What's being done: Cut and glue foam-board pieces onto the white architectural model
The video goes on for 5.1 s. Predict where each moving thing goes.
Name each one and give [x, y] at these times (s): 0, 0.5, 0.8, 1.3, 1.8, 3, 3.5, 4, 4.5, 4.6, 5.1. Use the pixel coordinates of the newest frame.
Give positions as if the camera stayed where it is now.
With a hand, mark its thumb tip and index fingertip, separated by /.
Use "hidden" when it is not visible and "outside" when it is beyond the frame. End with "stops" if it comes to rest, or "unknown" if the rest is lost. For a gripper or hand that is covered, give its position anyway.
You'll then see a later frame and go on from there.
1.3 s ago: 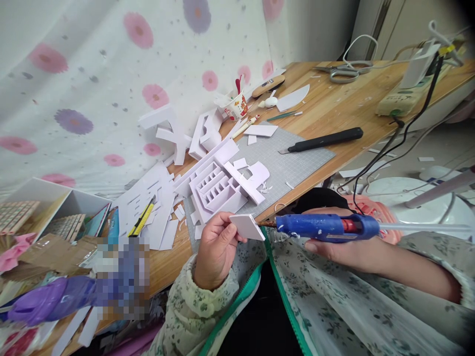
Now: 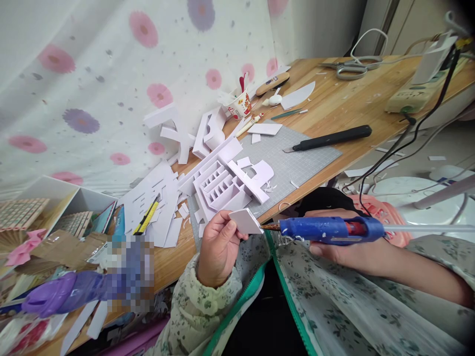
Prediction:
blue hot glue gun: [333, 229] [332, 230] [331, 232] [330, 210] [359, 125] [353, 126] stops
white foam-board rectangle: [246, 222] [244, 221] [243, 221] [234, 199] [251, 189] [253, 192] stops
left hand: [235, 220]/[237, 220] [234, 220]/[235, 220] [232, 220]/[233, 220] [221, 197]/[222, 195] [246, 182]/[254, 185] [255, 185]/[262, 187] [257, 185]/[261, 185] [260, 186]/[261, 186] [258, 186]/[258, 189] stops
right hand: [307, 247]/[324, 247] [307, 251]/[321, 247] [308, 249]/[325, 250] [308, 224]/[319, 224] [325, 139]/[330, 140] [324, 141]/[330, 143] stops

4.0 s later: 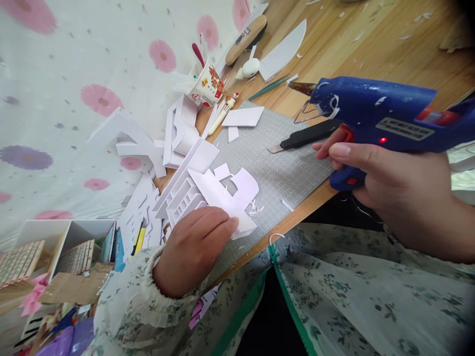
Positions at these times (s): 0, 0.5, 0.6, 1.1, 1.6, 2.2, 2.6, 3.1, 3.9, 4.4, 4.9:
blue hot glue gun: [382, 113] [383, 113] [382, 113] [382, 114] [380, 116] [380, 115] [380, 114] [381, 114] [372, 124] [361, 126] [353, 132]
left hand: [234, 229]/[237, 225] [232, 228]/[236, 226] [233, 227]/[236, 227] [234, 227]/[236, 227] [228, 226]/[235, 223] [245, 232]/[246, 222] [245, 229]/[248, 224] [247, 228]/[249, 225] [217, 242]/[230, 228] [229, 249]/[238, 231] [234, 249]/[236, 227]
right hand: [327, 148]/[337, 144] [324, 148]/[333, 144] [324, 148]/[332, 144] [324, 148]/[332, 142] [324, 148]/[330, 144] [325, 148]/[333, 143] [324, 149]/[333, 145] [324, 149]/[331, 146] [320, 151]/[322, 146] [315, 152]/[322, 148] [314, 155]/[319, 152]

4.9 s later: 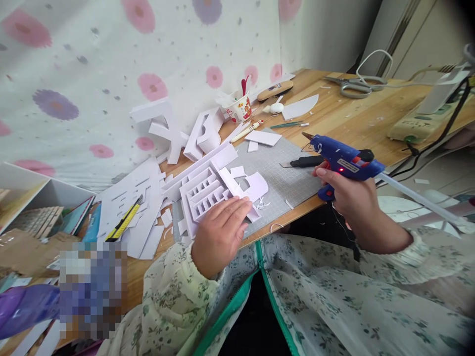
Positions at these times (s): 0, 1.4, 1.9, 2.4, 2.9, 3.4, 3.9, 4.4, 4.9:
blue hot glue gun: [343, 159] hidden [317, 143] [330, 161] [346, 110] [346, 111] stops
long white foam-board panel: [263, 137] [263, 137] [263, 137] [263, 137] [263, 137] [263, 137] [263, 137] [265, 133] [279, 134]
left hand: [245, 224]/[254, 205] [240, 224]/[253, 202] [248, 229]/[257, 207] [244, 225]/[254, 203] [226, 237]/[229, 218] unknown

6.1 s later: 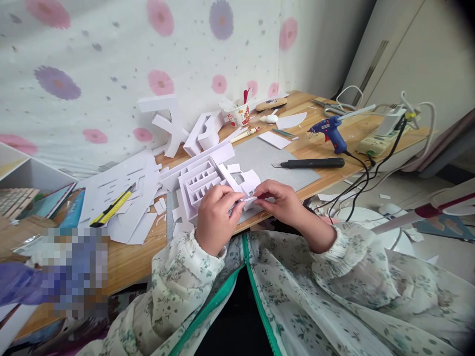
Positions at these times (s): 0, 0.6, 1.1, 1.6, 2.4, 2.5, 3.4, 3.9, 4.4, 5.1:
black utility knife: [312, 163] [312, 163] [309, 163] [307, 238] [292, 250] [294, 251] [264, 255] [260, 247] [257, 242] [255, 240]
small white foam-board piece: [249, 201] [250, 199] [250, 198] [249, 197] [248, 197] [249, 197] [231, 217] stops
left hand: [240, 200]/[244, 195] [247, 200]/[245, 203] [246, 199]/[245, 204] [245, 200]/[245, 204] [245, 200]/[247, 205] [246, 201]/[248, 206] [227, 220]/[230, 224] [228, 220]/[231, 226] [229, 220]/[230, 226] [232, 215]/[230, 219]
right hand: [256, 200]/[256, 200] [255, 200]/[255, 199] [301, 167]/[300, 159] [289, 218]/[279, 201] [276, 226]/[266, 212] [277, 227]/[267, 212] [258, 244]/[241, 224] stops

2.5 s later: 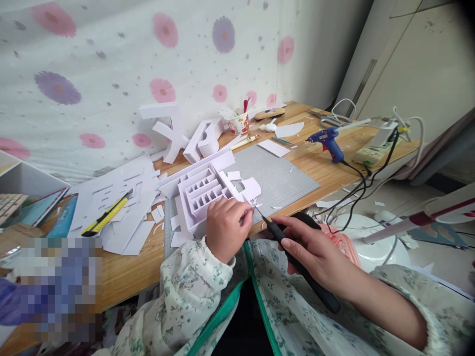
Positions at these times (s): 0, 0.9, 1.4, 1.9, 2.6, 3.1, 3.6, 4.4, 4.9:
black utility knife: [299, 263] [269, 268] [265, 259] [261, 253] [258, 250] [286, 227] [297, 192] [298, 256] [297, 256]
small white foam-board piece: [251, 206] [234, 226] [233, 225] [234, 224] [235, 225] [251, 244] [257, 222] [270, 235] [274, 240]
narrow white foam-board strip: hidden hidden hidden hidden hidden [254, 228] [271, 205] [292, 175] [292, 175]
left hand: [248, 209]/[250, 214] [229, 229]/[231, 234] [230, 230]/[233, 235] [231, 229]/[232, 235] [233, 224]/[232, 228] [244, 223]/[240, 230] [254, 228]/[247, 233] [276, 244]/[268, 258] [281, 250]/[270, 265]
right hand: [281, 237]/[270, 221] [262, 255]/[244, 234] [261, 251]/[243, 233] [260, 248]/[243, 233] [258, 251]/[244, 235] [269, 231]/[267, 208] [282, 197]/[281, 187] [294, 277]/[286, 252] [289, 276]/[294, 257]

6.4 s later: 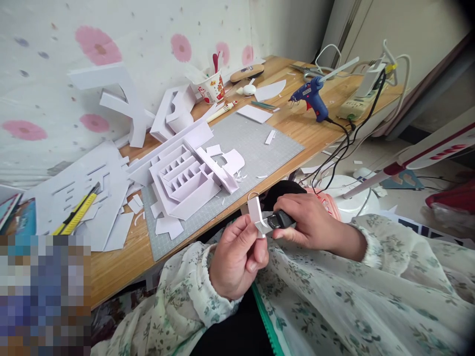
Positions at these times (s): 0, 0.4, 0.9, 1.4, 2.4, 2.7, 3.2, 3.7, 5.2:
black utility knife: [280, 220] [286, 218] [282, 222] [280, 218] [284, 201] [276, 232] [275, 230] [275, 229] [281, 219]
small white foam-board piece: [255, 214] [260, 218] [259, 217] [261, 223] [260, 227] [250, 220] [250, 221] [251, 222] [261, 233]
left hand: [258, 222]/[259, 239] [262, 225]/[263, 245] [261, 225]/[260, 241] [264, 231]/[263, 249] [258, 215]/[264, 227] [250, 209]/[250, 224] [250, 212]/[252, 230] [250, 215]/[254, 233] [259, 221]/[262, 239]
right hand: [273, 239]/[279, 222] [278, 234]/[282, 220] [276, 242]/[280, 225] [276, 230]/[280, 217] [264, 215]/[266, 214] [265, 230]/[271, 234] [263, 226]/[268, 232] [263, 224]/[269, 230] [268, 217]/[273, 223]

